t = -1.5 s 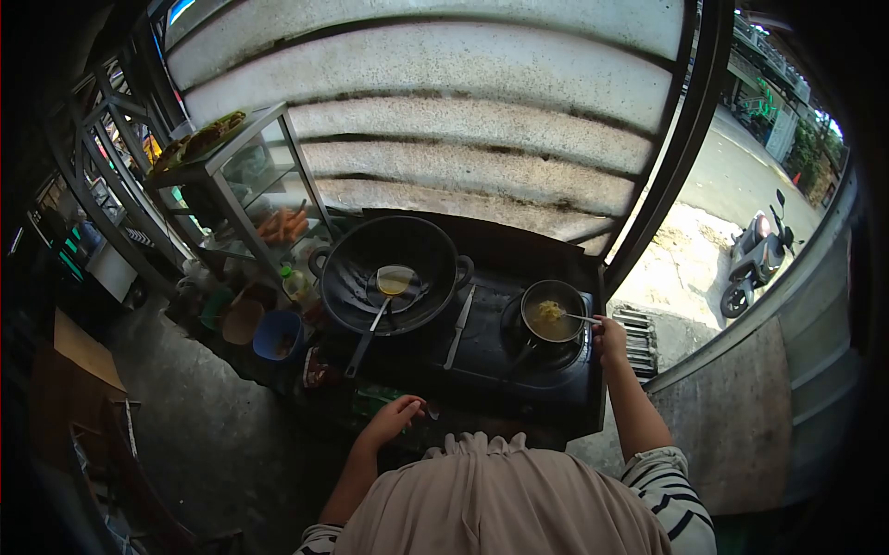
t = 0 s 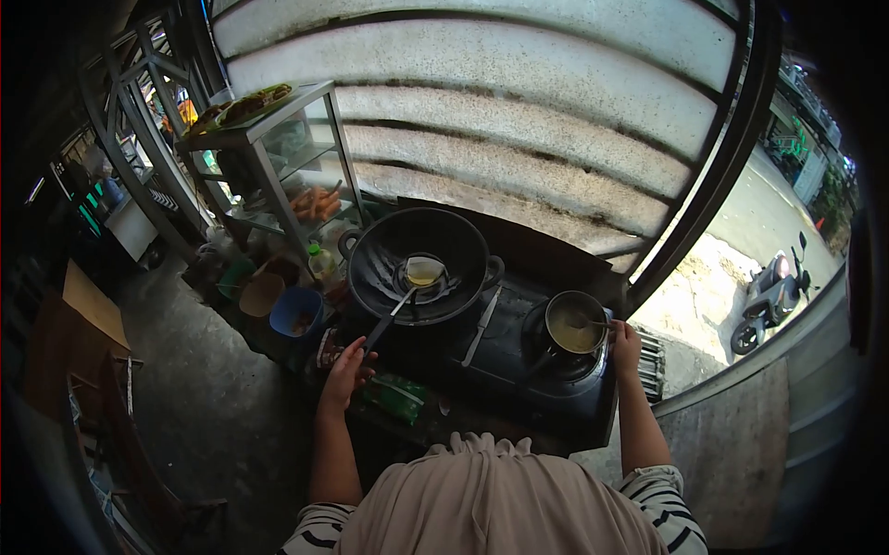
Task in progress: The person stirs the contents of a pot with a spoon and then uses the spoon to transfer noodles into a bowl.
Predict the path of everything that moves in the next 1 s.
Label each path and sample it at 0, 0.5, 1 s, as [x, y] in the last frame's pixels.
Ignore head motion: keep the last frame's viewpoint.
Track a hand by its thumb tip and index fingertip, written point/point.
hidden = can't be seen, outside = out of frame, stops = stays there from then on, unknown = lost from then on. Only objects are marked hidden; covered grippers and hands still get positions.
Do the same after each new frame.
metal spoon: [593, 323] [587, 344] [597, 327]
left hand: [356, 349]/[363, 340] [348, 356]/[351, 344] [381, 374]/[385, 363]
right hand: [619, 322]/[611, 323] [608, 337]/[599, 340] [626, 331]/[616, 330]

